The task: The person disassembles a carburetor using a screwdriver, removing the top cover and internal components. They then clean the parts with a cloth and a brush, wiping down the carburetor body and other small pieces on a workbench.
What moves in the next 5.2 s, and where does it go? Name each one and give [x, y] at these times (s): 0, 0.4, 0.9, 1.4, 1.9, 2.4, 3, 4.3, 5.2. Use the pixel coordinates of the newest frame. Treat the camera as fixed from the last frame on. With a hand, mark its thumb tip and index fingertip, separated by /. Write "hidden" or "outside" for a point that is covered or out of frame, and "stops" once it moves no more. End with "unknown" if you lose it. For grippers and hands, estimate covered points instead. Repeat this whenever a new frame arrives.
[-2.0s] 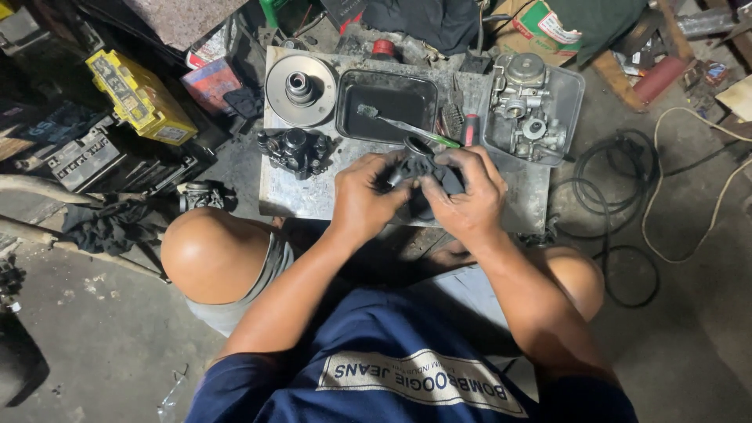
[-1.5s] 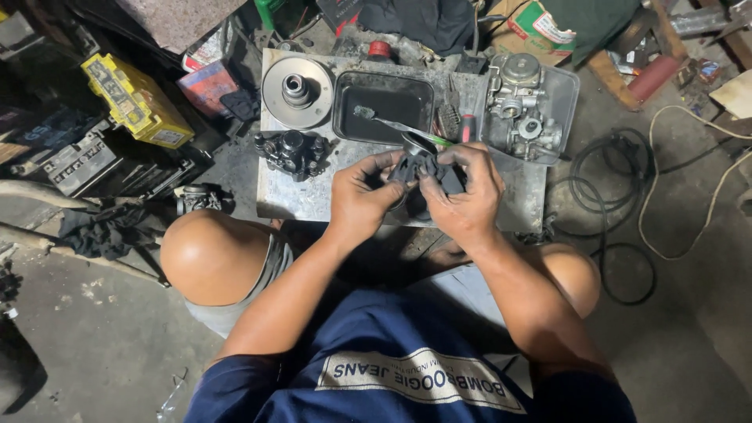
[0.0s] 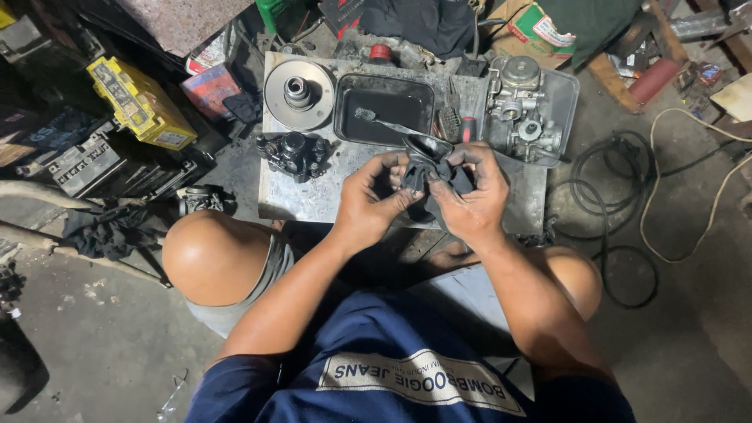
dark grey cloth: [437, 180] [457, 175] [452, 175] [461, 182] [466, 189] [489, 174] [473, 165] [479, 179] [479, 179]
black diaphragm slide with needle: [422, 154] [421, 163] [423, 163] [428, 164] [425, 167] [367, 138] [370, 142] [405, 186] [399, 187]
silver carburetor body: [379, 174] [379, 174] [379, 174] [379, 174] [379, 174] [379, 174] [379, 174] [379, 174] [341, 189]
left hand: [418, 192]/[407, 159] [414, 193]/[414, 169] [420, 195]/[416, 170] [426, 198]/[432, 174] [409, 188]/[428, 177] [382, 169]/[372, 147] [384, 172]/[369, 149] [362, 181]/[356, 153] [369, 188]/[365, 174]
right hand: [432, 165]/[455, 162] [449, 154]/[467, 143] [419, 176]/[455, 161] [428, 173]/[463, 161] [435, 173]/[467, 165] [484, 143]/[517, 148] [462, 168]/[470, 135] [408, 179]/[405, 166] [401, 180]/[400, 166]

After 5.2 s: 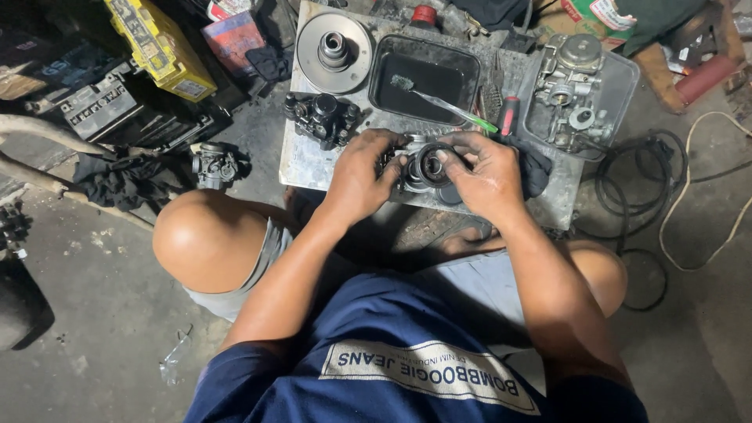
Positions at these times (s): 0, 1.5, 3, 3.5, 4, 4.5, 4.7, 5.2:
black diaphragm slide with needle: [436, 165] [423, 169] stops
left hand: [405, 162]/[402, 146] [420, 165]/[415, 134] [412, 200]/[419, 140] [417, 204]/[417, 137] [418, 190]/[416, 139] [412, 180]/[425, 139] [415, 179]/[425, 152] [419, 186]/[425, 149]
right hand: [440, 157]/[441, 142] [431, 164]/[429, 149] [432, 171]/[423, 160] [425, 173]/[427, 135] [439, 172]/[443, 148] stops

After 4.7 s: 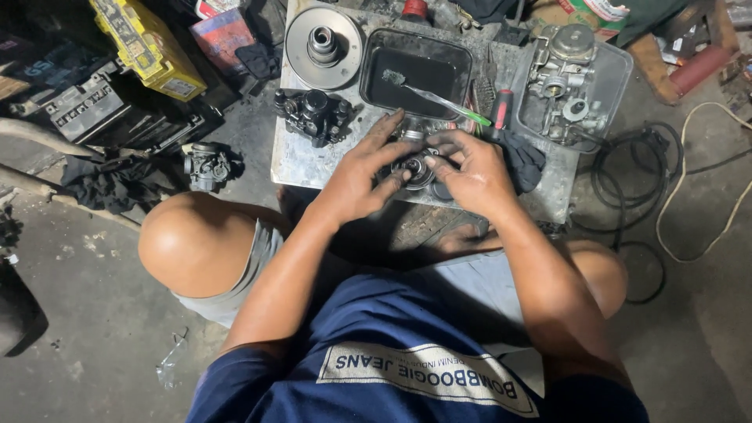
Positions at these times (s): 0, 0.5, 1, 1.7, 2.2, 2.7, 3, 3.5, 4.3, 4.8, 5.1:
left hand: [409, 174]/[418, 146] [413, 180]/[418, 142] [414, 185]/[422, 138] [418, 188]/[423, 138] [416, 183]/[422, 136] [417, 182]/[422, 134] [415, 191]/[424, 137] [413, 187]/[406, 121] [408, 176]/[407, 122] [414, 175]/[406, 121] [417, 177]/[405, 121]
right hand: [434, 163]/[432, 143] [434, 162]/[430, 142] [424, 174]/[423, 135] [424, 209]/[433, 152] [426, 213]/[432, 155] [428, 219]/[427, 177] [432, 214]/[426, 184] [434, 212]/[421, 189] [437, 203]/[436, 176] [461, 183]/[465, 159] [475, 174]/[483, 154]

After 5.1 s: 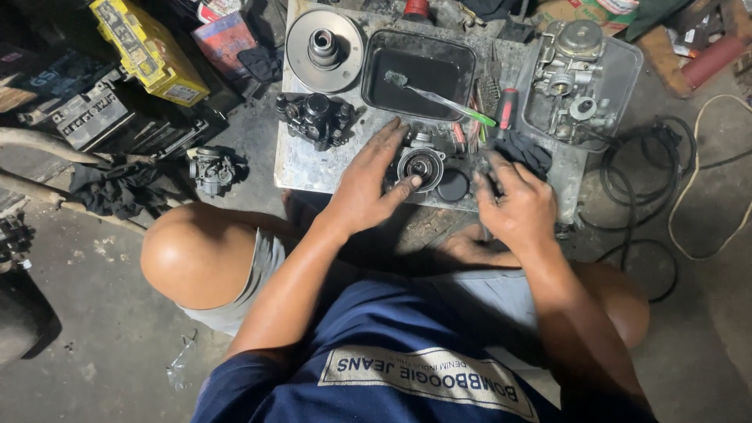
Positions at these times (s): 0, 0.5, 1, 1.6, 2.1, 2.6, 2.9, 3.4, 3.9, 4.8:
round black carburetor top cover: [452, 184] [454, 184] [468, 171] [469, 155] [465, 154] [461, 153] [463, 148] [467, 146] [465, 152] [476, 145]
left hand: [420, 181]/[407, 126] [418, 169]/[403, 117] [431, 133]/[421, 77] [427, 137]/[423, 93] [424, 144]/[420, 100] [423, 142]/[417, 99] [419, 143]/[413, 101] [419, 144]/[413, 104] [417, 147]/[412, 105] [459, 132]/[456, 90]
right hand: [480, 177]/[487, 157] [452, 210]/[461, 172] [454, 193]/[467, 155] [464, 168]/[467, 148] [471, 160]/[471, 141] [466, 154]/[476, 147] [478, 146]/[481, 140] [482, 148]/[485, 143] [475, 151]/[477, 149] [492, 138]/[490, 136]

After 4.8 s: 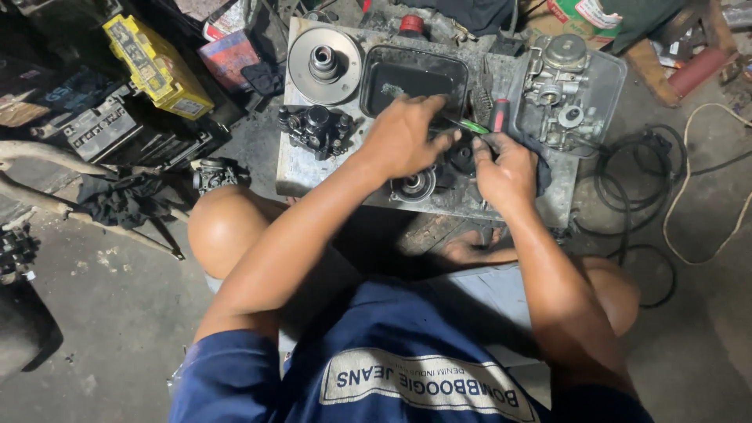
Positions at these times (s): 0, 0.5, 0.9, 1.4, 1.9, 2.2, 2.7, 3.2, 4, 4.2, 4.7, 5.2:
silver carburetor body: [412, 182] [397, 204] [394, 198] [389, 198] [391, 193] [395, 193] [401, 191] [401, 191] [395, 183] [392, 184] [407, 173] [407, 173]
round black carburetor top cover: [462, 154] [438, 132] [422, 122] [426, 110] [425, 122] [428, 131] [428, 130] [426, 125] [408, 110] [409, 111] [427, 76] [418, 38]
left hand: [447, 141]/[443, 101] [439, 129]/[434, 110] [419, 117]/[414, 108] [415, 99]/[399, 84] [416, 110]/[406, 114] [419, 119]/[410, 122] [420, 120]/[413, 120] [417, 116]/[410, 109] [394, 98]/[389, 92] [397, 95]/[391, 92] [423, 47]/[421, 62] outside/[424, 11]
right hand: [479, 147]/[478, 145] [377, 233]/[429, 164] [381, 209]/[415, 144] [387, 200]/[408, 162] [389, 186]/[406, 166] [396, 186]/[414, 149] [419, 180]/[428, 166] [433, 154]/[445, 128] [390, 206]/[402, 168] [388, 212]/[404, 172] [463, 113]/[473, 82] [466, 105]/[471, 86]

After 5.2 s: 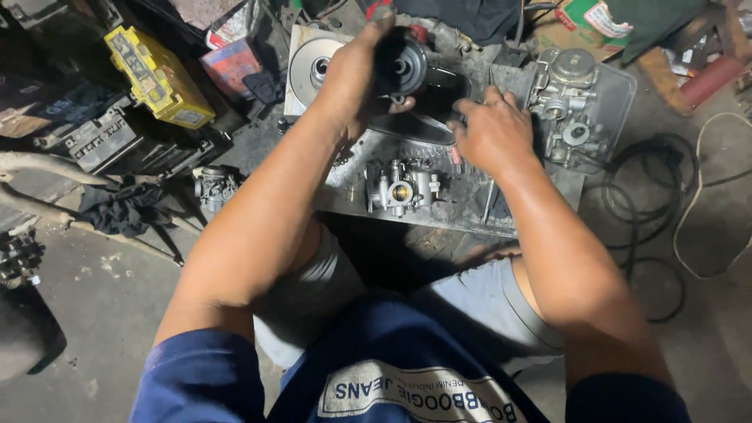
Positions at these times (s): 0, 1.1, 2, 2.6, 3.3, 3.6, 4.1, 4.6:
round black carburetor top cover: [403, 67] [396, 71] [404, 91] [406, 76] [412, 69] [417, 80] [421, 75] [424, 82]
green and clear toothbrush: hidden [443, 123] [448, 106] [439, 129] [464, 101] [461, 98] [469, 106] [456, 130]
left hand: [384, 18]/[410, 41] [377, 46]/[401, 46] [408, 51]/[422, 60] [406, 63]/[421, 51] [395, 43]/[414, 45] [421, 118]/[416, 55] [425, 112]/[418, 45] [427, 118]/[423, 55]
right hand: [458, 126]/[462, 107] [476, 133]/[480, 127] [482, 109]/[489, 97] [458, 125]/[455, 145] [492, 105]/[478, 120] [494, 105]/[484, 118] [499, 109]/[499, 116] [478, 119]/[495, 126]

